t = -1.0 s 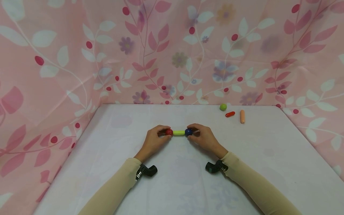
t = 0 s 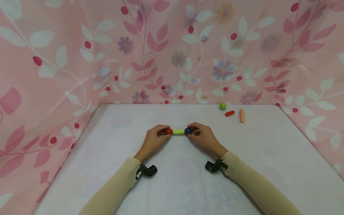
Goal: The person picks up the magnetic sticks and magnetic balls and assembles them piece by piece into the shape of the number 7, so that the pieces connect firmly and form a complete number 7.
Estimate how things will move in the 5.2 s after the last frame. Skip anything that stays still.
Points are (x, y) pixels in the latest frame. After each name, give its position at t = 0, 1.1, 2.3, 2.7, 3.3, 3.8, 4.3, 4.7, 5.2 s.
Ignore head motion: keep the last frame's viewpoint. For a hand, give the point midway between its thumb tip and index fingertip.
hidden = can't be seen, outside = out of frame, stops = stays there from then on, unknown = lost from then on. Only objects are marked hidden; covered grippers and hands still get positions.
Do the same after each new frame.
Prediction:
right hand: (187, 132) (199, 121) (213, 111) (220, 111) (230, 110) (232, 112) (228, 114) (227, 115) (238, 110)

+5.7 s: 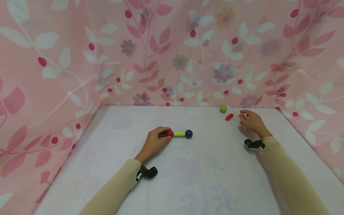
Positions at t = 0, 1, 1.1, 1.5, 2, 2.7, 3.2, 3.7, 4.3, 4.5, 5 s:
long peach magnetic stick: (242, 118) (240, 120) (239, 120) (238, 120) (236, 118) (229, 119) (225, 122) (221, 124) (215, 128) (213, 130) (209, 133)
right hand: (240, 116) (239, 119) (239, 120) (238, 119) (236, 118) (229, 119) (225, 122) (220, 124) (214, 128) (213, 129) (208, 133)

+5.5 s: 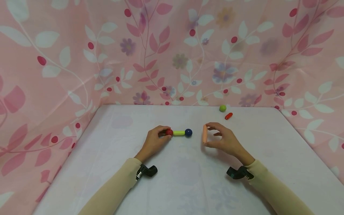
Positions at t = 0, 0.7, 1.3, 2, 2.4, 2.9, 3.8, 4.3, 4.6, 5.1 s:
long peach magnetic stick: (205, 134) (199, 139) (194, 143) (190, 145) stops
right hand: (204, 135) (198, 140) (193, 144) (188, 146) (187, 147) (187, 147) (187, 147) (187, 147) (188, 145) (191, 146)

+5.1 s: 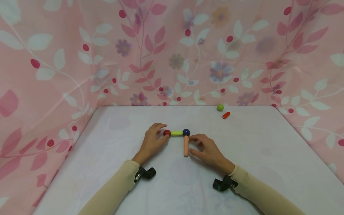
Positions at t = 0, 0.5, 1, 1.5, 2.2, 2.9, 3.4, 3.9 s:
left hand: (167, 131) (179, 143) (181, 143) stops

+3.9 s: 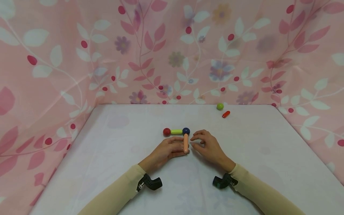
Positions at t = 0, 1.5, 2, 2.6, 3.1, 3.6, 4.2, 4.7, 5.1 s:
short red magnetic stick: (226, 114) (226, 114) (226, 114) (226, 115) (226, 114) (225, 114) (225, 113) (222, 115) (219, 116)
right hand: (191, 143) (216, 118) (224, 114) (226, 113) (226, 114) (226, 115) (224, 114) (222, 115) (220, 116)

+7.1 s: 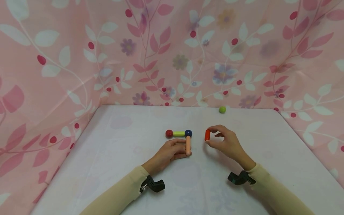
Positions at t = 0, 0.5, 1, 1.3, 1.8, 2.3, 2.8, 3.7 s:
short red magnetic stick: (207, 135) (203, 141) (199, 146) (198, 149) (194, 154) (191, 160) (188, 165) (187, 163)
right hand: (206, 137) (202, 143) (198, 148) (196, 150) (192, 157) (189, 162) (186, 166) (186, 164)

